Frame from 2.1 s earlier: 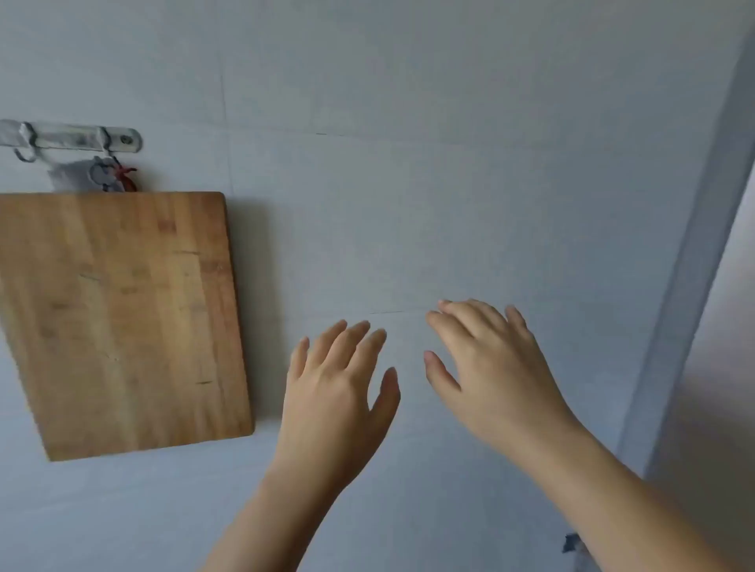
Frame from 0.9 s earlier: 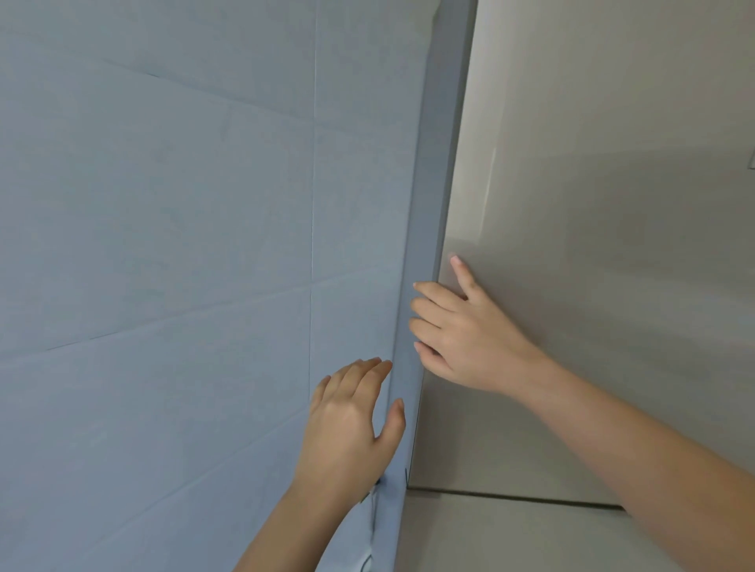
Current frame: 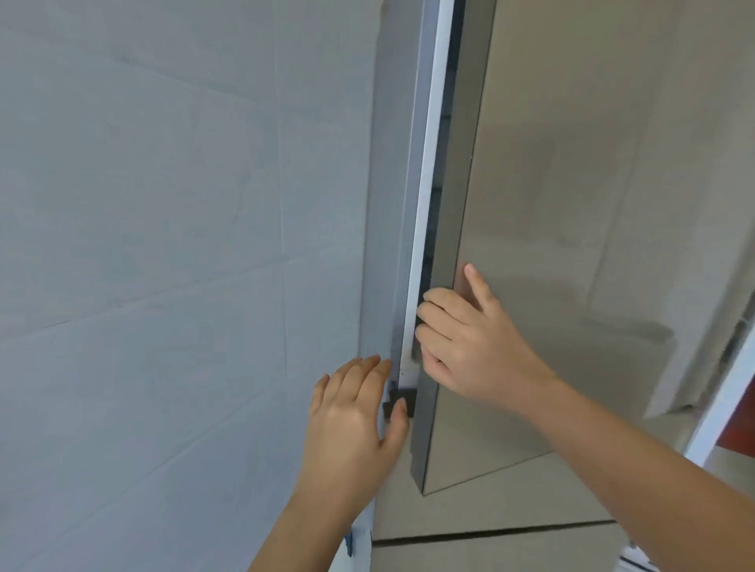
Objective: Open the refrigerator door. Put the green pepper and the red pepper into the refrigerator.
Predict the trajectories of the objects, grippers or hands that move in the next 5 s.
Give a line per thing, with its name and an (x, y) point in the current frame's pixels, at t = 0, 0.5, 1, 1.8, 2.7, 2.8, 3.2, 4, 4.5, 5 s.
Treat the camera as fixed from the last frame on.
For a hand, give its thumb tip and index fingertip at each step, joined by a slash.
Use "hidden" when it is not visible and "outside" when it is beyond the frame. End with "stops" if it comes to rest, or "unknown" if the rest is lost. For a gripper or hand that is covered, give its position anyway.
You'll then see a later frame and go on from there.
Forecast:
upper refrigerator door: (596, 212) (744, 275) outside outside outside outside outside outside hidden hidden
left hand: (397, 398)/(387, 366) (535, 504)/(522, 443) outside outside outside outside outside unknown
right hand: (432, 326)/(439, 332) (637, 466)/(623, 448) outside unknown

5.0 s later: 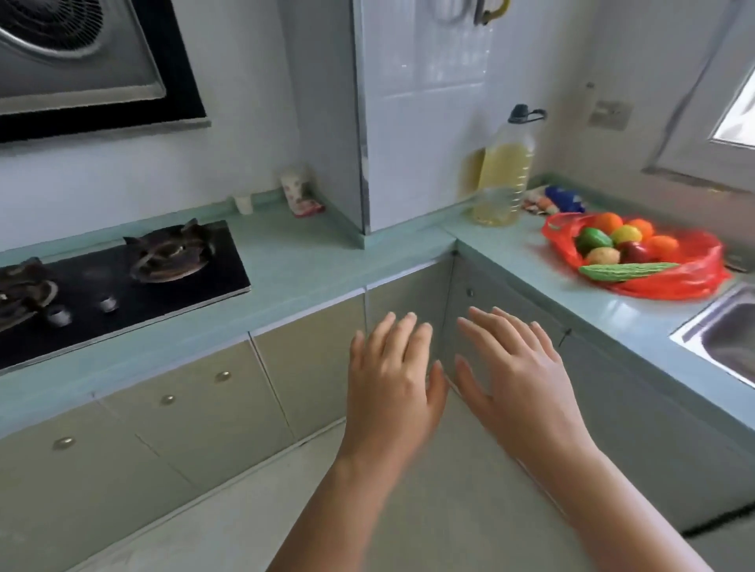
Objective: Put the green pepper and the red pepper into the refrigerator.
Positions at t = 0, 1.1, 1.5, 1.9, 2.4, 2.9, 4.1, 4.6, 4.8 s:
green bell pepper: (592, 241) (592, 241) (592, 241) (592, 241) (592, 241) (602, 245) (619, 221) (648, 225) (668, 230)
red bell pepper: (635, 254) (635, 254) (635, 254) (635, 254) (635, 254) (635, 254) (656, 239) (684, 240) (709, 242)
left hand: (434, 361)/(424, 332) (557, 241)/(563, 236) (603, 217)/(605, 217) (600, 216)/(601, 220) (598, 230)/(596, 231) (606, 241)/(604, 226) (619, 220)/(622, 202) (640, 223)/(662, 206) (656, 224)/(688, 212)
right hand: (460, 358)/(460, 328) (591, 241)/(606, 241) (633, 221)/(644, 224) (629, 225)/(638, 230) (631, 259)/(645, 244) (641, 259)/(644, 235) (638, 238)/(668, 232) (657, 232)/(695, 238) (675, 233)/(720, 240)

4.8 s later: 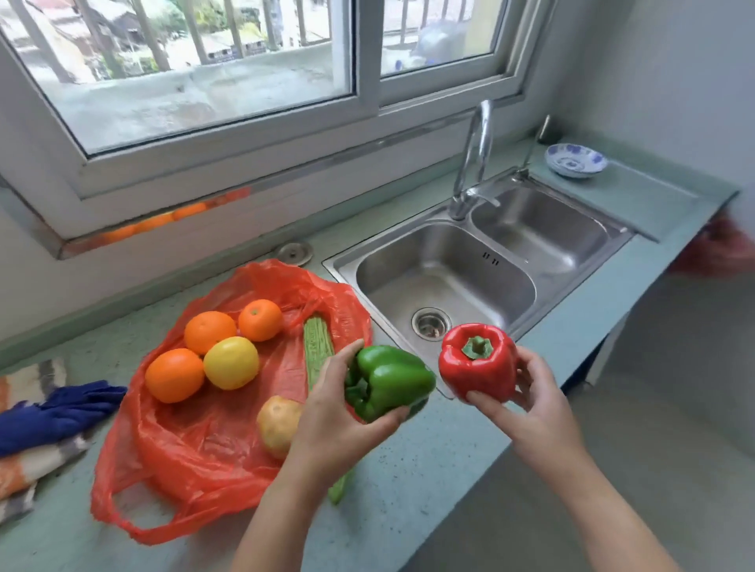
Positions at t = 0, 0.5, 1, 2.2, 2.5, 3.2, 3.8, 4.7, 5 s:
green bell pepper: (390, 382) outside outside hidden hidden hidden hidden hidden hidden
red bell pepper: (478, 363) outside outside hidden hidden hidden hidden hidden hidden
left hand: (409, 416)/(373, 340) outside outside unknown
right hand: (461, 405)/(488, 353) outside outside unknown

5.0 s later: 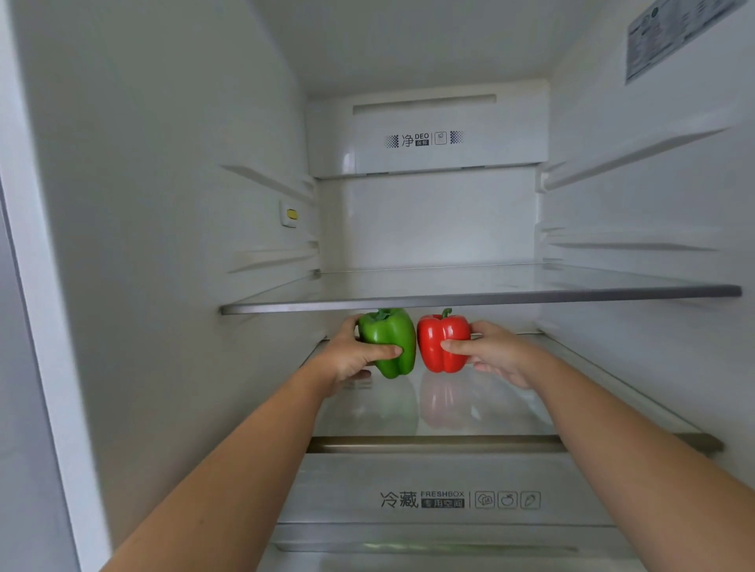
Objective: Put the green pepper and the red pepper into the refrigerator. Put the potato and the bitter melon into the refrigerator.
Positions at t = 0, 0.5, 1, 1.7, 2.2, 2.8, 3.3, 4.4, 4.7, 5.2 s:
left hand: (402, 351)/(376, 318) (395, 353)/(377, 323) (398, 362)/(377, 326) (387, 374)/(349, 340) outside/(332, 506) unknown
right hand: (439, 346)/(449, 332) (445, 346)/(457, 327) (446, 351)/(458, 328) (456, 366)/(483, 338) (388, 555)/(402, 484) unknown

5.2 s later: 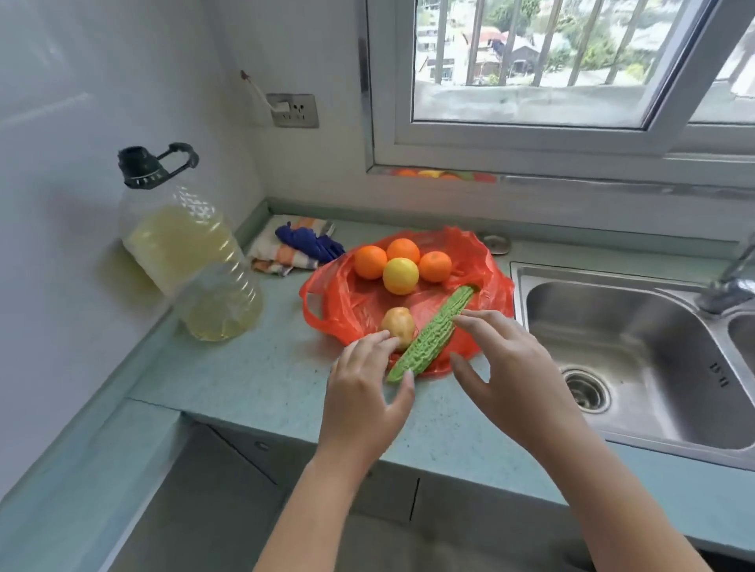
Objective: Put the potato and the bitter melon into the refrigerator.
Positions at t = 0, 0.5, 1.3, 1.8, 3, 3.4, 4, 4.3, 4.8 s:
potato: (398, 326) (398, 326) (402, 322) (389, 322) (340, 320) (319, 331) (235, 568) outside hidden
bitter melon: (432, 334) (432, 334) (432, 334) (433, 336) (425, 319) (404, 305) (272, 413) outside hidden
left hand: (410, 368)/(400, 339) (410, 302)/(393, 297) (415, 318)/(389, 300) (405, 319)/(376, 299) (353, 304)/(322, 303) (328, 317)/(295, 314) (270, 562)/(179, 564) outside unknown
right hand: (452, 355)/(454, 322) (424, 287)/(422, 269) (426, 313)/(421, 298) (429, 337)/(416, 320) (421, 334)/(404, 315) (399, 321)/(386, 297) (278, 439)/(259, 404) outside unknown

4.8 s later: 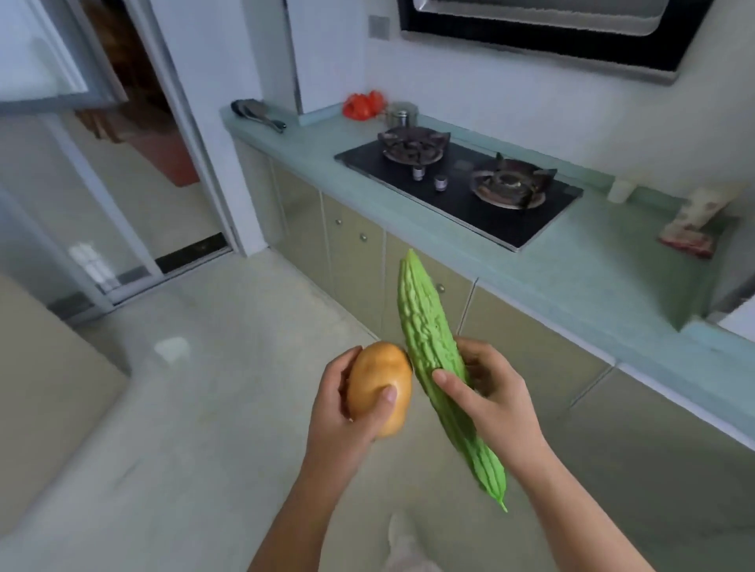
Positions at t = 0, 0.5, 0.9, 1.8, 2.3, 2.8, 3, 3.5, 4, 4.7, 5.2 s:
potato: (380, 388) (201, 291) outside outside outside outside outside outside outside outside outside
bitter melon: (444, 373) (261, 268) (70, 278) outside outside outside outside outside outside outside outside
left hand: (394, 397)/(369, 354) (211, 285)/(181, 272) outside outside outside outside outside outside outside outside outside
right hand: (429, 375)/(439, 350) (253, 269)/(251, 245) (54, 274)/(49, 258) outside outside outside outside outside outside outside outside

